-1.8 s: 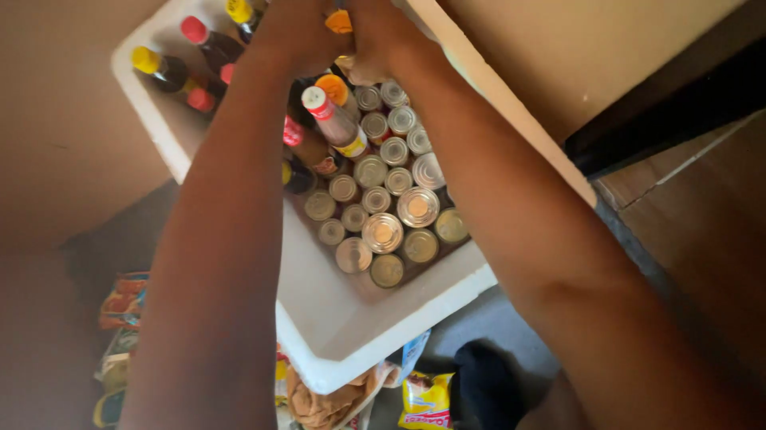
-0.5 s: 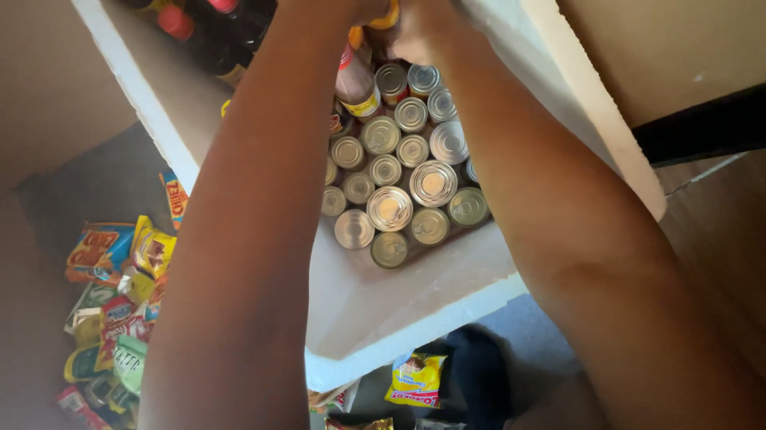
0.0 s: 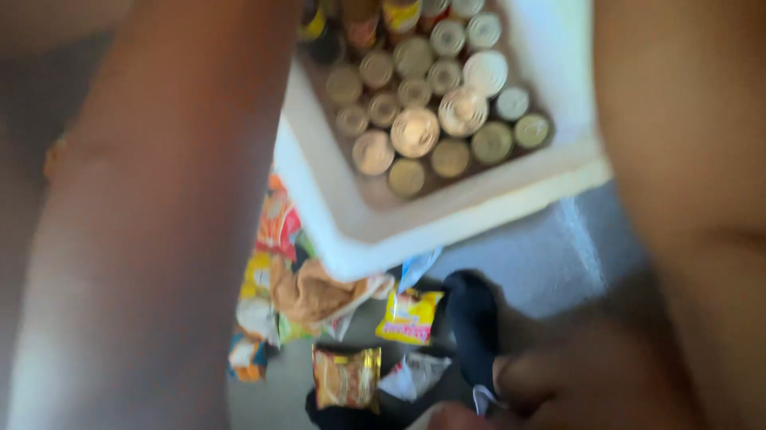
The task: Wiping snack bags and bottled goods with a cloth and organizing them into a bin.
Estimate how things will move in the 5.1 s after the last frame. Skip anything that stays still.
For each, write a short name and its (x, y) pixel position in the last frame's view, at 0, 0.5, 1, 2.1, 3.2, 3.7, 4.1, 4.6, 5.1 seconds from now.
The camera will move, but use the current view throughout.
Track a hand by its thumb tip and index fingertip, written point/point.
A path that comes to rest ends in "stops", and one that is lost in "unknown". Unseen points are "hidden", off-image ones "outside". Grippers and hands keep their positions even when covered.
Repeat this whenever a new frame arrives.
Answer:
orange-brown cloth: (321, 293) (321, 293) (321, 293) (297, 269) outside (88, 119) (75, 50) (45, 110) (132, 225)
blue Coco Mama pouch: (419, 270) (419, 270) (401, 254) (167, 168) hidden (96, 79) (89, 86) (44, 70) (38, 80)

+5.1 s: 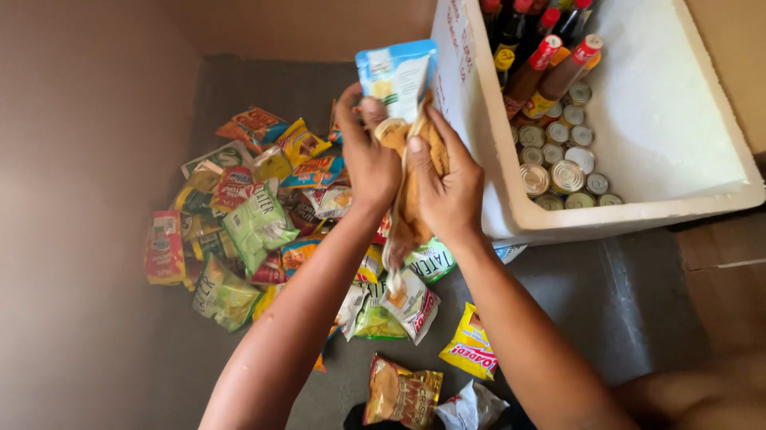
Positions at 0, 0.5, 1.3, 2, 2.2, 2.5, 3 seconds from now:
orange-brown cloth: (413, 173) (417, 129) (429, 168) (422, 177) (430, 164) (415, 174) (427, 182)
blue Coco Mama pouch: (397, 86) (383, 84) (400, 99) (383, 105) (374, 104) (383, 110) (382, 93)
left hand: (375, 102)/(368, 87) (383, 100)/(417, 94) (400, 106)/(424, 104) (346, 94)/(385, 86) (328, 91)/(371, 78) (356, 98)/(394, 113) (379, 83)/(388, 85)
right hand: (414, 141)/(426, 106) (413, 144)/(424, 87) (425, 87)/(428, 57) (432, 123)/(438, 91) (418, 171)/(435, 133) (404, 180)/(430, 148) (423, 178)/(443, 151)

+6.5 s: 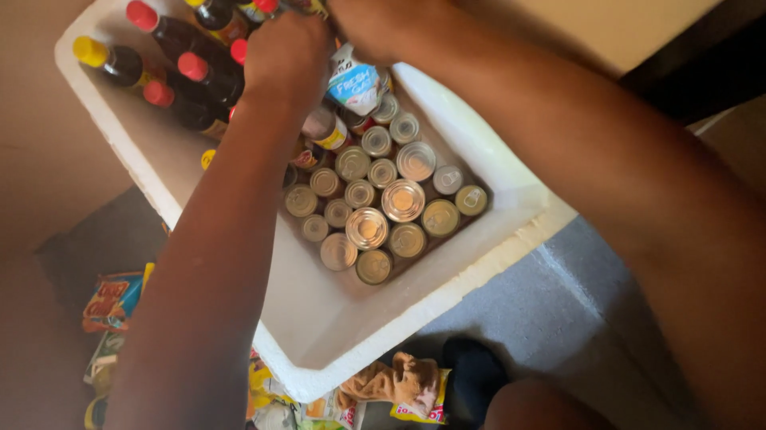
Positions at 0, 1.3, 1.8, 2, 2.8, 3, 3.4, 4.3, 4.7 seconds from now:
orange-brown cloth: (393, 382) (393, 382) (393, 382) (393, 382) (393, 382) (393, 382) (349, 361) (42, 404) (9, 408)
blue Coco Mama pouch: (356, 81) hidden hidden hidden hidden hidden (175, 220) stops
blue Coco Mama pouch: hidden (331, 374) (390, 308) (384, 312) outside (66, 427) (66, 366) (60, 286) (27, 285)
left hand: (311, 62)/(309, 52) (104, 323)/(123, 330) (308, 387)/(305, 375) (330, 379)/(325, 363) (33, 423)/(97, 373) outside/(76, 367) outside/(82, 314) (70, 310)/(123, 265) (34, 319)/(101, 254)
right hand: (365, 47)/(353, 34) (259, 262)/(270, 244) (391, 346)/(393, 336) (401, 334)/(407, 327) (161, 311)/(172, 291) (212, 342)/(227, 318) (345, 353)/(349, 329) (109, 374)/(63, 351) (85, 361)/(25, 339)

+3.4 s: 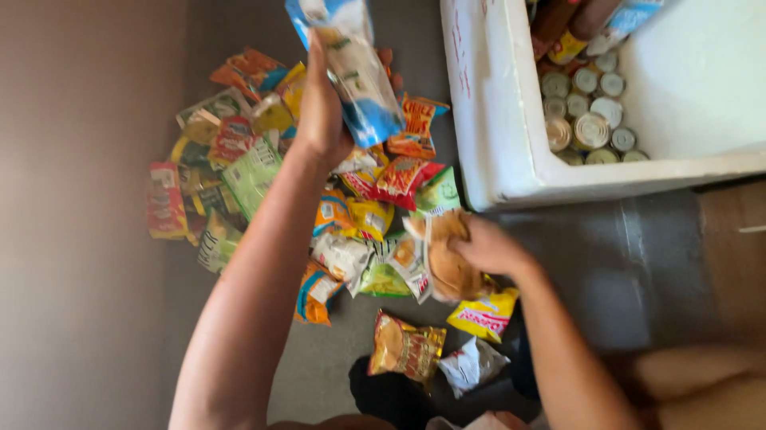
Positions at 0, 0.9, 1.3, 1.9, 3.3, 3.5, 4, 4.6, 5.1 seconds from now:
orange-brown cloth: (445, 253) (424, 58) (442, 34) (454, 129) (415, 71) (452, 112) (433, 86) (456, 40) (494, 48)
blue Coco Mama pouch: (351, 69) (394, 9) outside (438, 23) (396, 11) (414, 57) outside (390, 22) (390, 22)
left hand: (309, 38)/(376, 45) (380, 33)/(431, 33) (386, 11)/(439, 9) (424, 31)/(449, 33) (350, 14)/(423, 21) (367, 31)/(441, 51) (399, 20)/(452, 19) outside outside
right hand: (450, 244)/(456, 231) (413, 90)/(410, 45) (427, 63)/(422, 10) (480, 26)/outside (415, 109)/(406, 73) (455, 96)/(445, 86) (430, 57)/outside (423, 84)/(461, 27) (471, 73)/(497, 34)

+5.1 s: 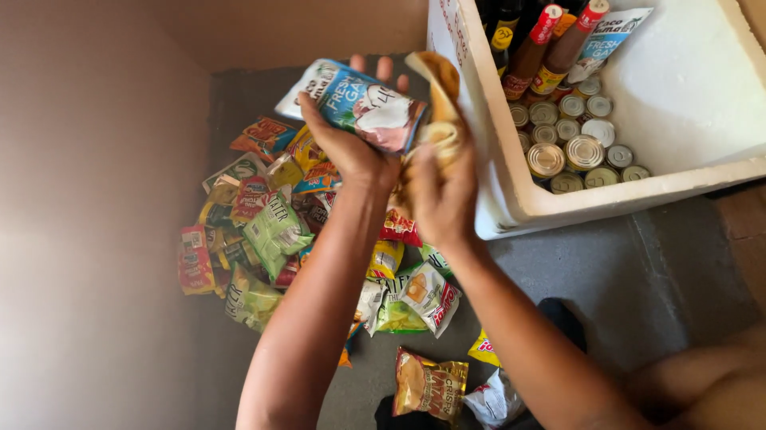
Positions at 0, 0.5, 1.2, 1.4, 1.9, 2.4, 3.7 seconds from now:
orange-brown cloth: (436, 125) (415, 140) (416, 136) (406, 153) (415, 179) (402, 184) (420, 229)
blue Coco Mama pouch: (356, 105) (338, 90) (339, 100) (323, 90) (337, 89) (337, 93) (364, 94)
left hand: (307, 94)/(356, 57) (316, 81)/(355, 46) (331, 87)/(382, 70) (322, 87)/(373, 66) (331, 89)/(391, 76) (325, 92)/(388, 78) (346, 86)/(407, 101)
right hand: (426, 143)/(442, 107) (393, 181)/(407, 131) (407, 169)/(414, 130) (397, 181)/(405, 141) (405, 187)/(404, 163) (398, 192)/(415, 138) (418, 238)/(416, 228)

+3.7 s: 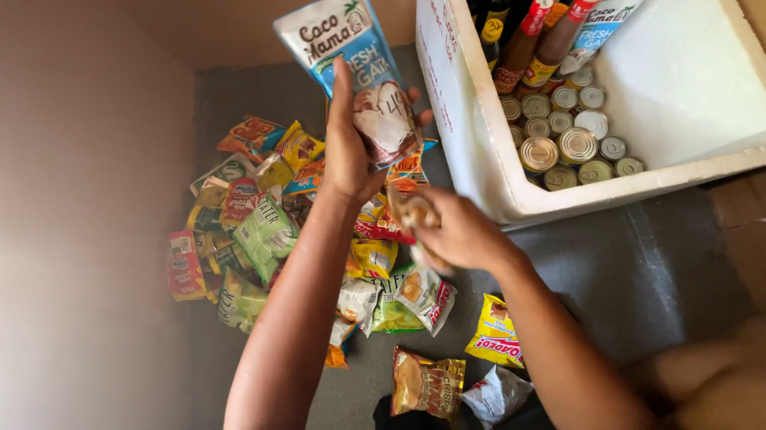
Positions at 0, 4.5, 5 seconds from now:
orange-brown cloth: (416, 217) (448, 313) (448, 313)
blue Coco Mama pouch: (353, 78) hidden outside
left hand: (334, 70)/(399, 84) outside outside

